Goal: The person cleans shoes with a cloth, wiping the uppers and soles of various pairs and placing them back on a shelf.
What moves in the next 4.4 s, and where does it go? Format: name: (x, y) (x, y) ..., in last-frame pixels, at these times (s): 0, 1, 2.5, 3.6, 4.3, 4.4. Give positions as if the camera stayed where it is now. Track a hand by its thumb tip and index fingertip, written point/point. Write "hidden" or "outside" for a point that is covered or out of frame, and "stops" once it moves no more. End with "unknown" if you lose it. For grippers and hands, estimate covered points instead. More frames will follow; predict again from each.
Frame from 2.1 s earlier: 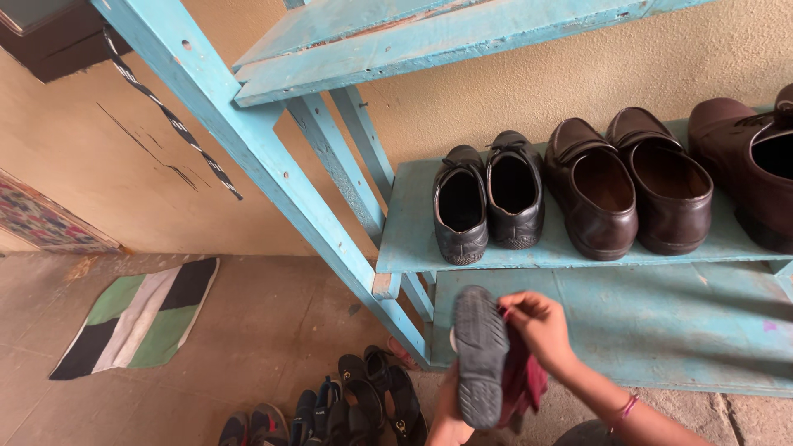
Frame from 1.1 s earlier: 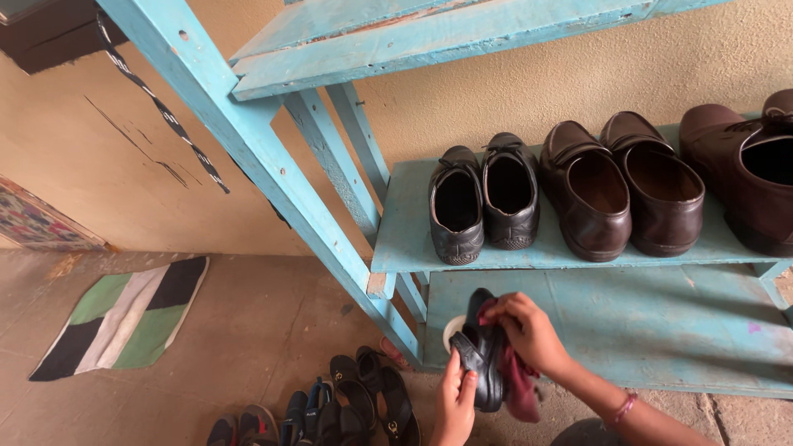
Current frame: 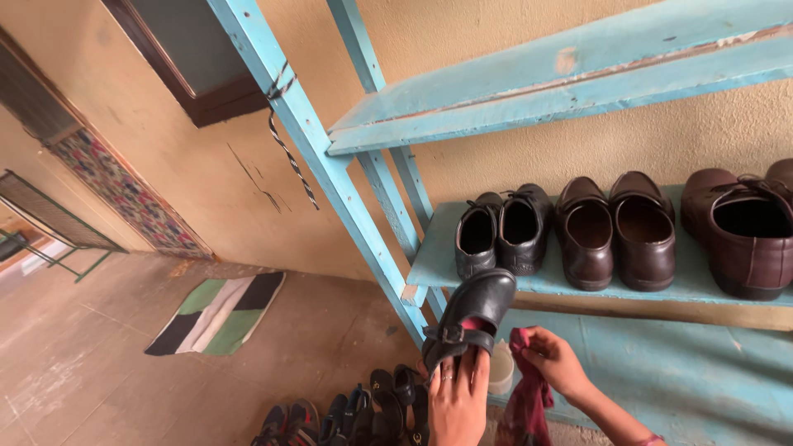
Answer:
black strap school shoe: (471, 317) (496, 364) (394, 176) (396, 104) (396, 66) (396, 66)
maroon cleaning cloth: (528, 399) (566, 431) (575, 408) hidden (536, 372) (541, 363)
left hand: (480, 375)/(479, 343) (494, 412)/(519, 384) (369, 225)/(371, 178) (389, 107)/(378, 81) (369, 197)/(361, 183) (380, 261)/(384, 253)
right hand: (524, 352)/(518, 340) (565, 357)/(531, 326) (560, 364)/(531, 356) (530, 378)/(529, 376) (542, 366)/(520, 349) (544, 349)/(525, 336)

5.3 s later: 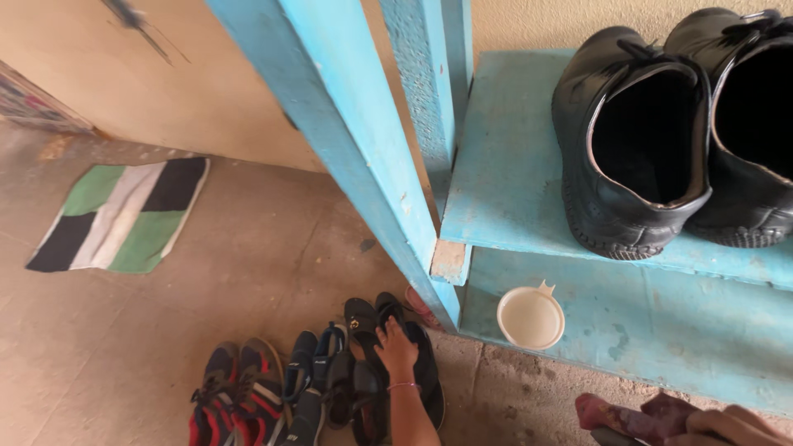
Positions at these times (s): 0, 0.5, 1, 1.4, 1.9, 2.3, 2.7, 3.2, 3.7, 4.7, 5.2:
maroon cleaning cloth: (638, 420) (607, 430) (684, 423) outside outside outside outside outside outside outside outside
black strap school shoe: (390, 315) (403, 331) (498, 329) (586, 335) (692, 395) (737, 419) (745, 398) (717, 367) (691, 394) (691, 340) (691, 342)
left hand: (419, 337)/(387, 302) (410, 364)/(403, 352) (473, 369)/(499, 366) (634, 409)/(639, 390) outside outside outside outside outside (769, 395)/(784, 391) (752, 396)/(764, 394)
right hand: outside/(664, 432) (636, 445)/(610, 416) (715, 385)/(669, 364) outside outside outside outside outside outside outside outside

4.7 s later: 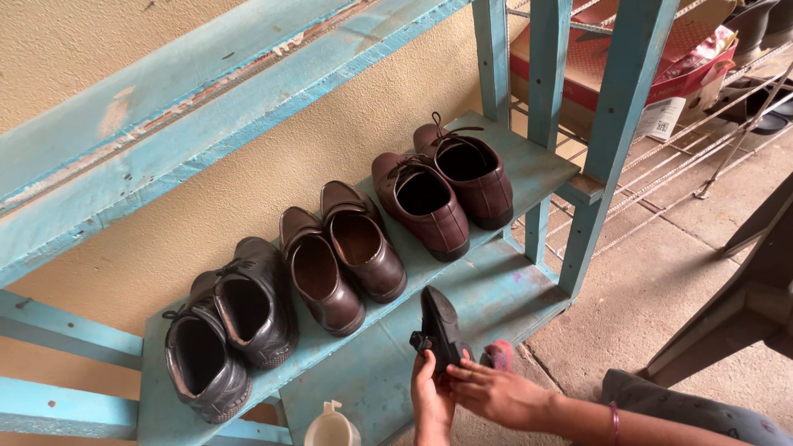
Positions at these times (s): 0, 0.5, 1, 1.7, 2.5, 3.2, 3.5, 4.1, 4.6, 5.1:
maroon cleaning cloth: (498, 357) (506, 421) (507, 384) (544, 284) (533, 329) (498, 317) (486, 328) (490, 301) (507, 363) (504, 333)
black strap school shoe: (439, 330) (445, 328) (446, 338) (471, 341) (483, 340) (467, 310) (462, 333) (479, 330) (455, 321) (484, 335)
left hand: (425, 351)/(437, 340) (433, 354)/(441, 345) (426, 353)/(428, 345) (453, 368)/(453, 359) (451, 347)/(454, 339) (463, 326)/(460, 319) (457, 328)/(462, 324) (472, 333)/(490, 327) (420, 334)/(452, 311) (521, 354)/(503, 330)
right hand: (472, 402)/(448, 393) (474, 382)/(446, 361) (503, 338)/(470, 323) (563, 254)/(560, 243) (525, 308)/(509, 332) (501, 327)/(498, 300) (500, 349)/(492, 327) (495, 335)/(483, 304) (514, 368)/(491, 347) (506, 330)/(488, 302)

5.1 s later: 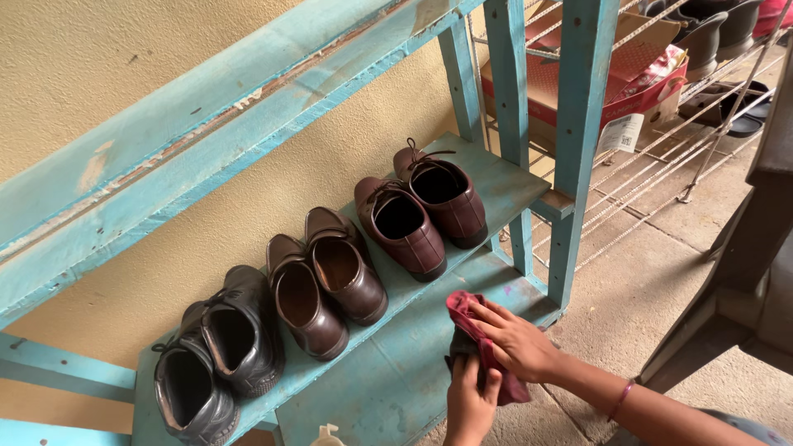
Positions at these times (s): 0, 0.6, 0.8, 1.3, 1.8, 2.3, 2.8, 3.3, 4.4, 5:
maroon cleaning cloth: (483, 347) (475, 350) (494, 365) (479, 358) (499, 358) (512, 364) (501, 350) (510, 325) (504, 349) (482, 362)
black strap school shoe: (463, 349) (449, 360) (457, 360) (447, 359) (448, 353) (461, 350) (451, 347) (451, 344) (450, 346) (440, 344)
left hand: (499, 367)/(483, 343) (491, 371)/(469, 347) (496, 372)/(479, 355) (483, 367)/(480, 340) (443, 364)/(457, 350) (472, 360)/(472, 354) (449, 358)/(446, 341) (459, 360)/(456, 350) (442, 360)/(437, 344) (441, 362)/(437, 344)
right hand: (486, 344)/(468, 316) (492, 351)/(458, 332) (488, 347)/(465, 322) (487, 360)/(460, 342) (506, 341)/(486, 335) (505, 326)/(497, 323) (504, 310)/(496, 310) (519, 303)/(502, 290) (493, 344)/(485, 299) (476, 377)/(459, 323)

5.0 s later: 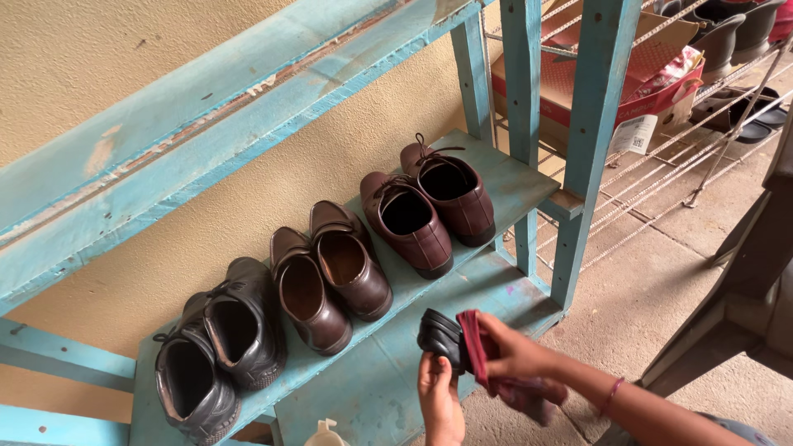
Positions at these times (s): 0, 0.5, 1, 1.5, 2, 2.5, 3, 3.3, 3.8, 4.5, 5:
maroon cleaning cloth: (486, 359) (491, 388) (513, 362) (488, 375) (496, 355) (480, 358) (518, 330) (511, 293) (516, 363) (488, 353) (476, 341)
black strap school shoe: (444, 339) (446, 342) (455, 344) (453, 344) (440, 333) (453, 345) (475, 350) (475, 347) (486, 341) (454, 354) (452, 359)
left hand: (445, 358)/(440, 339) (446, 360)/(440, 342) (458, 368)/(462, 353) (468, 372)/(472, 346) (466, 361)/(457, 340) (478, 387)/(473, 355) (486, 407)/(488, 379) (485, 413)/(489, 387) (479, 397)/(479, 376) (458, 381)/(447, 359) (461, 382)/(451, 366)
right hand: (479, 374)/(463, 319) (481, 386)/(468, 324) (504, 360)/(489, 294) (482, 369)/(463, 337) (505, 321)/(491, 306) (474, 371)/(468, 359) (504, 291)/(498, 284) (514, 320)/(491, 280) (493, 292)/(488, 294) (477, 331)/(465, 317) (476, 364)/(461, 341)

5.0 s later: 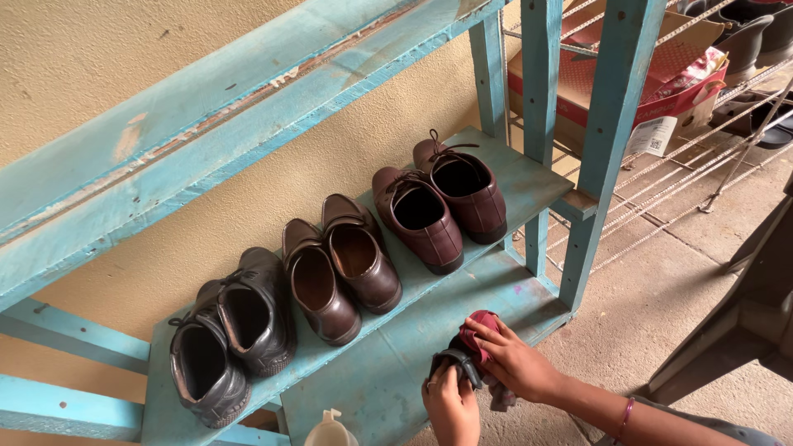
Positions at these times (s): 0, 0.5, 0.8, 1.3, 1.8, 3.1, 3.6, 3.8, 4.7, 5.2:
maroon cleaning cloth: (483, 341) (520, 367) (528, 381) (527, 342) (493, 309) (510, 377) (518, 326) (504, 295) (461, 342) (460, 336)
black strap school shoe: (458, 358) (474, 357) (472, 357) (483, 347) (472, 350) (454, 349) (455, 343) (452, 344) (414, 344) (417, 349)
left hand: (467, 380)/(457, 364) (479, 385)/(483, 374) (477, 385)/(479, 370) (481, 382)/(483, 375) (480, 381)/(478, 370) (456, 391)/(454, 354) (416, 361)/(443, 346) (427, 362)/(441, 348) (376, 366)/(424, 340) (378, 370)/(428, 339)
right hand: (483, 363)/(469, 340) (500, 320)/(493, 303) (496, 328)/(495, 314) (519, 286)/(512, 288) (493, 322)/(483, 305) (484, 346)/(480, 308) (511, 292)/(502, 276) (502, 314)/(497, 300) (475, 393)/(455, 382) (481, 385)/(449, 373)

